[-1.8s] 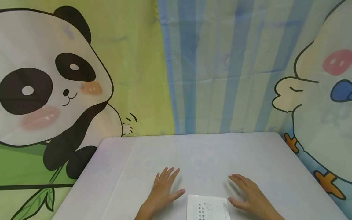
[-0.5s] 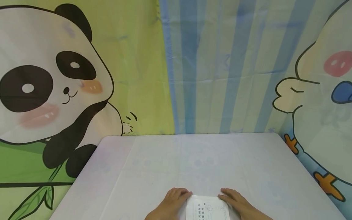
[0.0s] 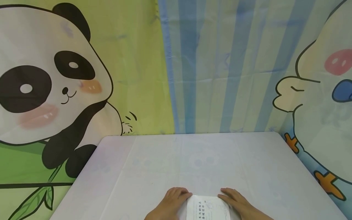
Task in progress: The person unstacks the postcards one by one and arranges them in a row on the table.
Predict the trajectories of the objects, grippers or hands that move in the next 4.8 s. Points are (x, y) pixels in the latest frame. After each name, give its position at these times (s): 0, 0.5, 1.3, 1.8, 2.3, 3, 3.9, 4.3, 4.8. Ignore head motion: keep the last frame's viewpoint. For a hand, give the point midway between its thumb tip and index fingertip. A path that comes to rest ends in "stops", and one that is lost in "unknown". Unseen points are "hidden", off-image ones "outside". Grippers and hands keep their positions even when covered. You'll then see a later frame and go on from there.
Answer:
white postcard with small dark text: (208, 210) (209, 210) (210, 204) (211, 201) (214, 192) (218, 181) (225, 172) (230, 169) (235, 168)
left hand: (191, 211) (191, 211) (193, 202) (193, 196) (196, 189) (200, 180) (208, 174) (212, 173) (217, 171)
right hand: (218, 213) (219, 213) (222, 207) (223, 196) (232, 186) (237, 180) (242, 175) (245, 174) (250, 173)

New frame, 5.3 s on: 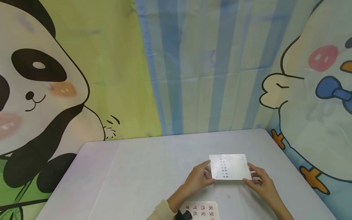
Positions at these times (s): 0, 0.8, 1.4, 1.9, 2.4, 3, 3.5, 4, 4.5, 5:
white postcard with small dark text: (229, 167) (240, 169) (245, 173) (246, 174) (246, 175) stops
left hand: (212, 172) (222, 173) (229, 181) (229, 180) (228, 180) (224, 181) (213, 182) (202, 184) (191, 186) (181, 198)
right hand: (245, 173) (255, 173) (263, 176) (265, 177) (265, 177) (267, 173) (254, 175) (240, 180) (231, 189) (222, 203)

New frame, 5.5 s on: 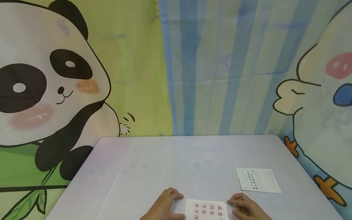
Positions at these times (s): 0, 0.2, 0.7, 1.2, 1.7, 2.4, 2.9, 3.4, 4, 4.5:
cream postcard with red text: (206, 215) (206, 215) (207, 215) (208, 215) (208, 215) (208, 214) (209, 210) (210, 206) (213, 202) (215, 194)
left hand: (184, 208) (185, 212) (187, 213) (189, 214) (189, 214) (188, 212) (187, 207) (188, 201) (192, 197) (196, 192)
right hand: (228, 207) (227, 209) (227, 208) (228, 207) (227, 205) (226, 206) (227, 202) (229, 197) (231, 191) (234, 187)

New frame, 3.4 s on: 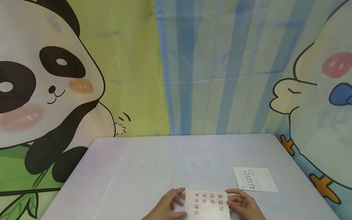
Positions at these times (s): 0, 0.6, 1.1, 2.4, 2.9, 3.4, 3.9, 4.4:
cream postcard with red text: (207, 206) (210, 202) (212, 194) (218, 177) stops
left hand: (185, 203) (189, 198) (194, 193) (201, 180) stops
right hand: (226, 197) (228, 191) (232, 187) (234, 185) stops

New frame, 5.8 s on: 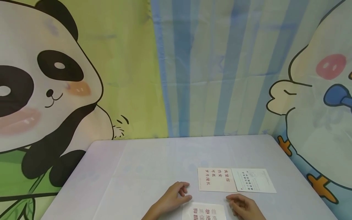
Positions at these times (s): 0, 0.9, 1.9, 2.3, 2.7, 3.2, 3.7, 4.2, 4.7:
postcard with solid and outlined red text: (204, 217) (204, 217) (205, 217) (205, 217) (206, 217) (206, 216) (207, 210) (206, 207) (203, 203)
left hand: (189, 193) (185, 214) (186, 215) (186, 215) (186, 214) (187, 213) (186, 203) (186, 204) (184, 201)
right hand: (226, 202) (224, 212) (223, 209) (223, 207) (224, 207) (224, 205) (226, 202) (226, 197) (222, 194)

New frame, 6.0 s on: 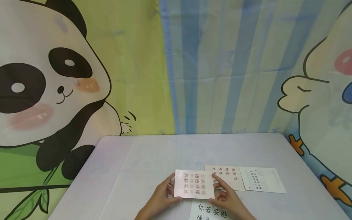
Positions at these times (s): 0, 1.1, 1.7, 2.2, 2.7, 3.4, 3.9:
postcard with solid and outlined red text: (194, 184) (188, 173) stops
left hand: (178, 187) (172, 178) stops
right hand: (210, 188) (203, 180) stops

